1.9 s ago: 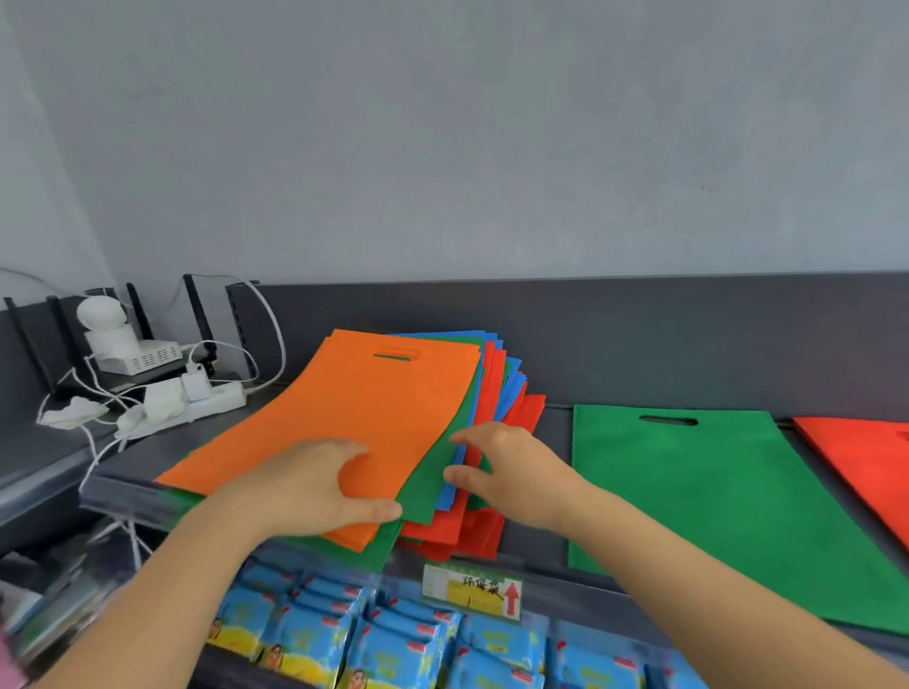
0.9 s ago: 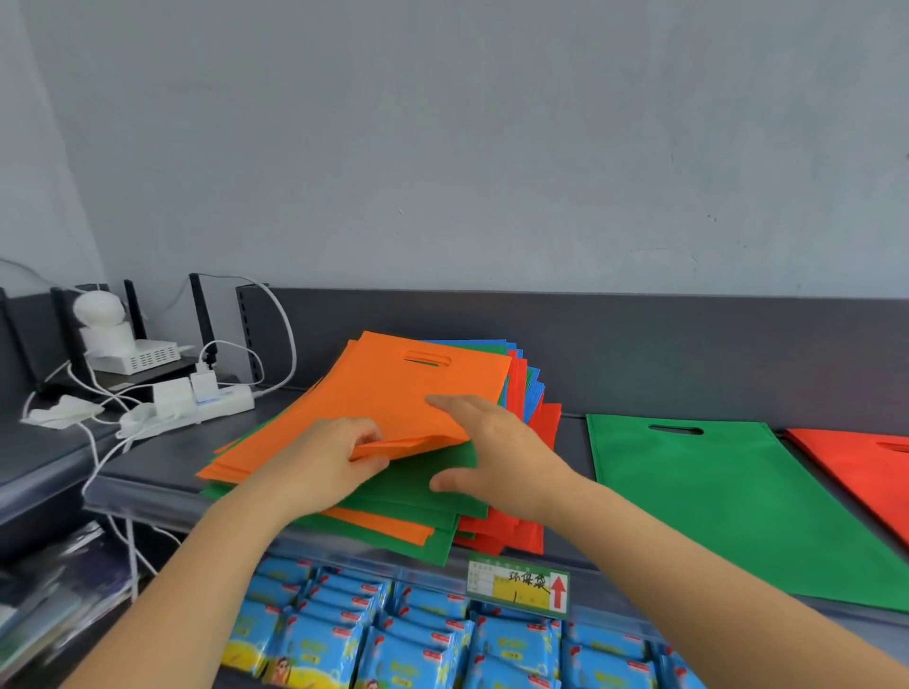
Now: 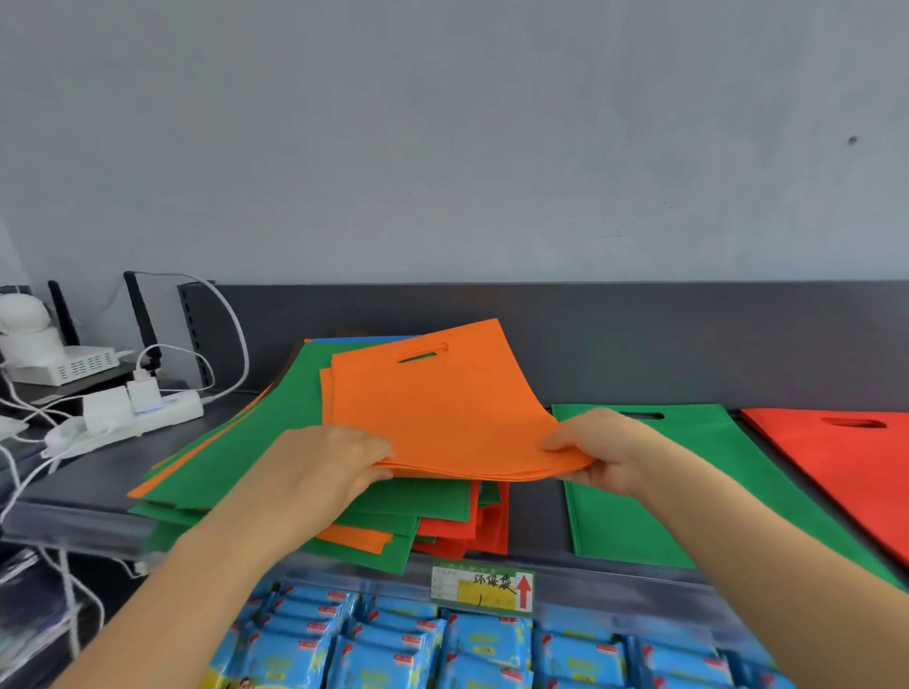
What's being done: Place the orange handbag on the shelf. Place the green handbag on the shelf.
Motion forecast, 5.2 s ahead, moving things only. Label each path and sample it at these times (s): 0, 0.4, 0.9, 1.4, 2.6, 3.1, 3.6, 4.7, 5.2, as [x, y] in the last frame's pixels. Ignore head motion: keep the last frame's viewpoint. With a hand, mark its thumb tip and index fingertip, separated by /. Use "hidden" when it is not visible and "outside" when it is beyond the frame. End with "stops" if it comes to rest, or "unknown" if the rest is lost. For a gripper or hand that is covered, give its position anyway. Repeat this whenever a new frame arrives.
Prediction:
orange handbags: [433, 408] [564, 362] outside outside outside stops
green handbags: [277, 433] [277, 433] [277, 433] [277, 433] [277, 433] [277, 433] [277, 433] [277, 433] [347, 410]
left hand: [398, 466]/[391, 465] [473, 451]/[531, 433] outside outside outside outside [548, 501]/[525, 447] [380, 536]/[377, 449] [341, 477]/[344, 443]
right hand: [539, 447]/[534, 437] [696, 415]/[691, 384] outside outside outside outside [700, 493]/[671, 460] [452, 526]/[392, 433] [427, 409]/[420, 410]

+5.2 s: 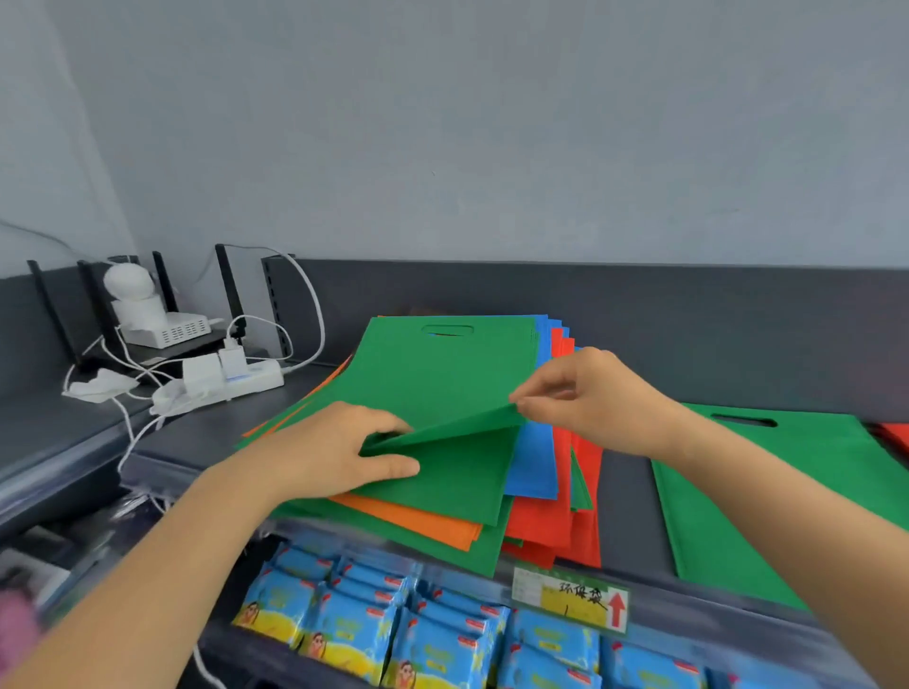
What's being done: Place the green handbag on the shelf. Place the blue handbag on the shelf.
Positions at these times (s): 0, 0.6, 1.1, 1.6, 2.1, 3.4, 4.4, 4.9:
green handbags: [419, 391] [406, 398] [416, 399] [651, 364] [795, 500] [804, 486] stops
blue handbags: [535, 455] [535, 455] [535, 455] [535, 455] [535, 455] [439, 379] outside outside
left hand: [424, 467]/[424, 429] [357, 479]/[405, 452] [378, 510]/[414, 441] [578, 465]/[634, 459] [829, 592]/[826, 569] [439, 419]/[393, 446] outside outside
right hand: [517, 403]/[508, 403] [495, 407]/[519, 408] [480, 450]/[478, 422] [822, 445]/[807, 388] outside [575, 384]/[562, 423] outside unknown

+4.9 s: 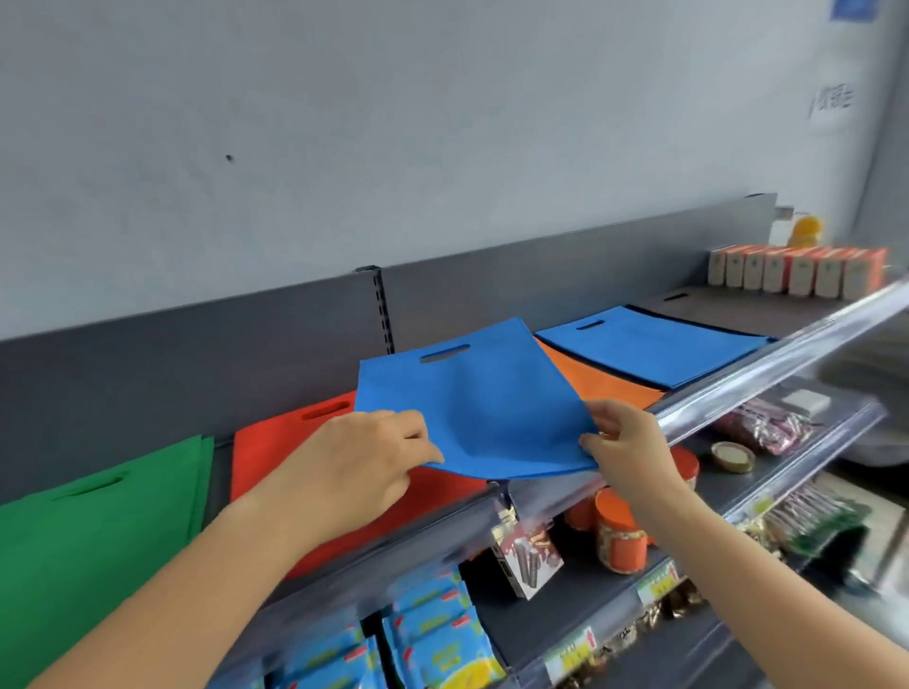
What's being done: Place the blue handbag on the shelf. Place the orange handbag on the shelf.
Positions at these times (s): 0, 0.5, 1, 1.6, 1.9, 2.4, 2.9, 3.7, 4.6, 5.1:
blue handbags: [476, 405] [584, 332] [642, 326] [641, 356] [626, 344] stops
left hand: [390, 480]/[433, 474] [540, 356]/[576, 363] [636, 356]/[660, 355] [701, 370]/[685, 374] [680, 363]/[672, 364] [435, 467]/[409, 452] outside unknown
right hand: [594, 442]/[566, 408] [691, 358]/[664, 332] [742, 331]/[720, 310] [737, 331]/[710, 317] [695, 325]/[674, 313] [510, 395]/[485, 377] [101, 604]/[73, 572] outside outside outside

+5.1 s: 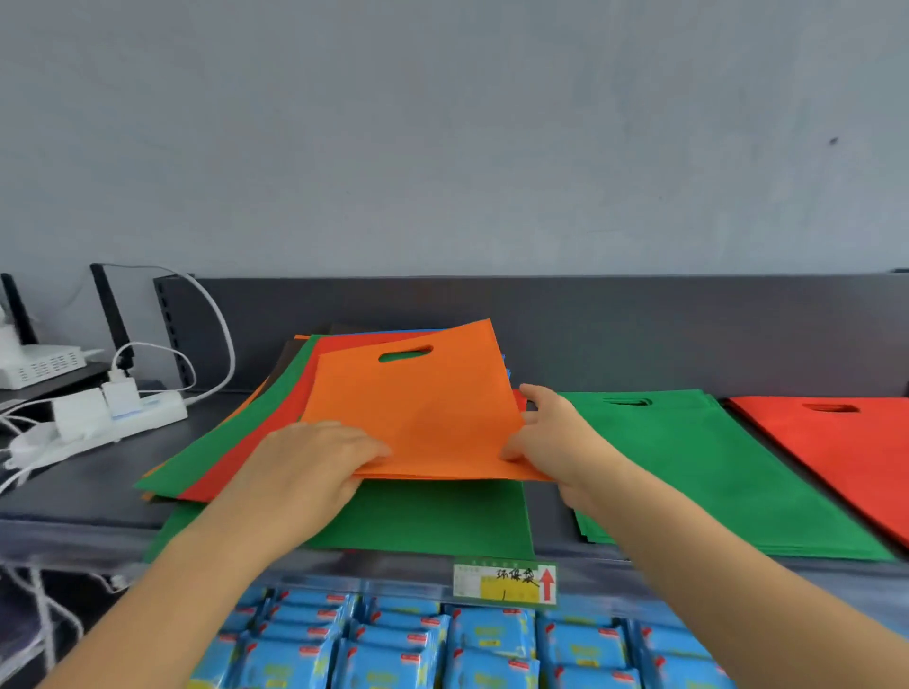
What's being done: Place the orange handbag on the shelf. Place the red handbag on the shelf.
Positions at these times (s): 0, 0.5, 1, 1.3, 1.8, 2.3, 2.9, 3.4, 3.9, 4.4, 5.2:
orange handbags: [419, 409] [687, 392] [883, 401] [889, 416] [853, 384] [796, 382] outside outside outside stops
single green handbag: [412, 509] [701, 516] [832, 542] [833, 539] [711, 484] [645, 454] [671, 464] stops
left hand: [340, 518]/[382, 473] [712, 420]/[746, 428] outside outside [751, 499]/[825, 473] [824, 539]/[715, 478] outside outside outside outside/[870, 495] [461, 547]/[423, 443]
right hand: [509, 453]/[502, 397] [903, 466]/[857, 406] outside outside outside outside outside outside outside outside [518, 532]/[491, 443]

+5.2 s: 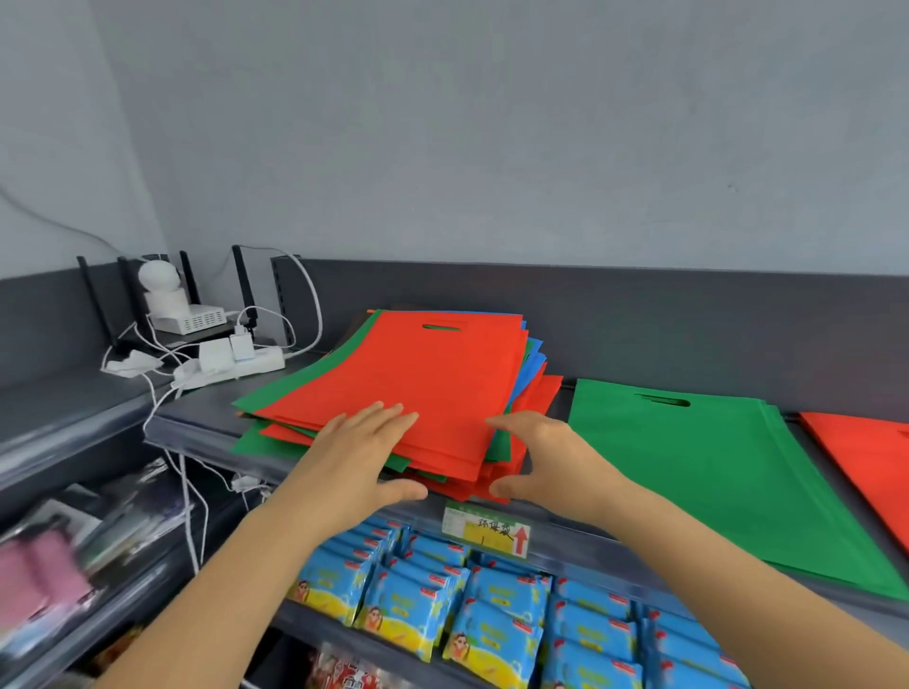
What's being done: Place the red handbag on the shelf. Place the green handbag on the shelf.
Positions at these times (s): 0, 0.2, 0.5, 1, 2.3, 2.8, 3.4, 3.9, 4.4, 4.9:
red handbags: [419, 386] [419, 386] [420, 373] [422, 374] [803, 443] outside outside stops
green handbags: [305, 376] [305, 376] [305, 376] [305, 376] [305, 376] [305, 376] [305, 376] [305, 376] [305, 376] [388, 375]
left hand: [433, 484]/[422, 399] [436, 470]/[429, 400] [429, 426]/[423, 415] [399, 393]/[360, 402] [726, 509]/[780, 504] outside outside [540, 428]/[550, 418] [378, 449]/[394, 394] [376, 417]/[390, 408]
right hand: [486, 483]/[481, 408] [463, 468]/[449, 399] [466, 406]/[458, 395] [504, 355]/[509, 387] outside outside outside [638, 439]/[625, 412] [442, 425]/[443, 399] [440, 439]/[457, 391]

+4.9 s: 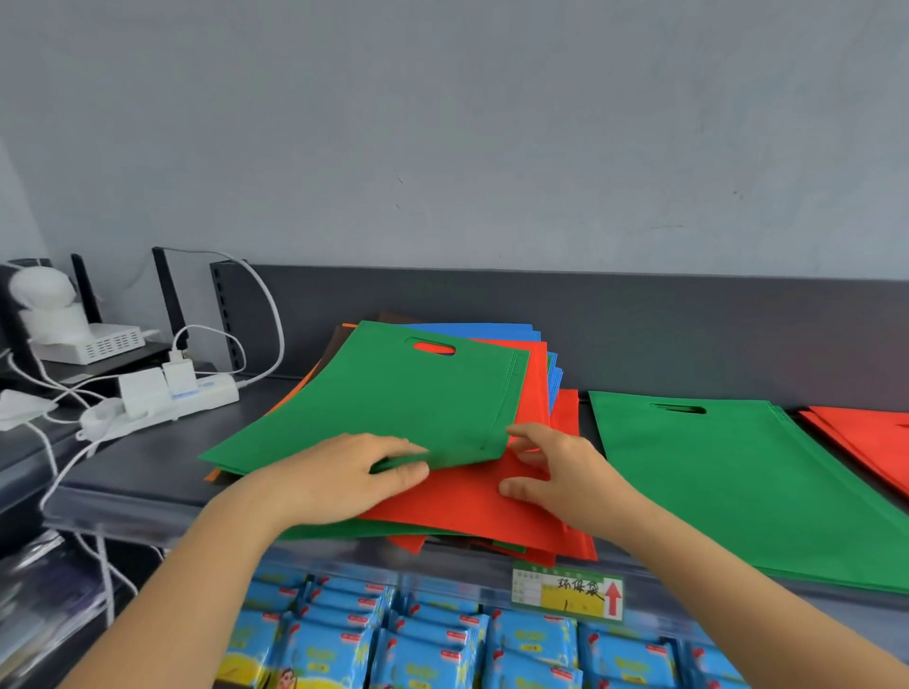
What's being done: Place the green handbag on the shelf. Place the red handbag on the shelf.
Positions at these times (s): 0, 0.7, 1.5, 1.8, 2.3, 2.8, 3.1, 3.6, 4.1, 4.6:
green handbags: [398, 405] [547, 404] [757, 484] stops
red handbags: [462, 497] [462, 497] [462, 497] [462, 497] [462, 497] [442, 427] [433, 425] [426, 419] [417, 410] [558, 411]
left hand: [434, 472]/[424, 450] [549, 502]/[597, 461] [821, 562]/[758, 530] [759, 509]/[718, 467] [496, 556]/[481, 447] [432, 423]/[408, 451] [442, 424]/[432, 459] [501, 525]/[478, 446] [452, 432]/[444, 467] [534, 504]/[564, 476]
right hand: [496, 485]/[501, 422] [644, 438]/[634, 407] [836, 486]/[817, 432] [711, 457]/[689, 420] [518, 489]/[504, 450] [561, 431]/[554, 439] [538, 435]/[542, 418] [550, 416]/[552, 372] [557, 405]/[550, 424] [642, 456]/[616, 430]

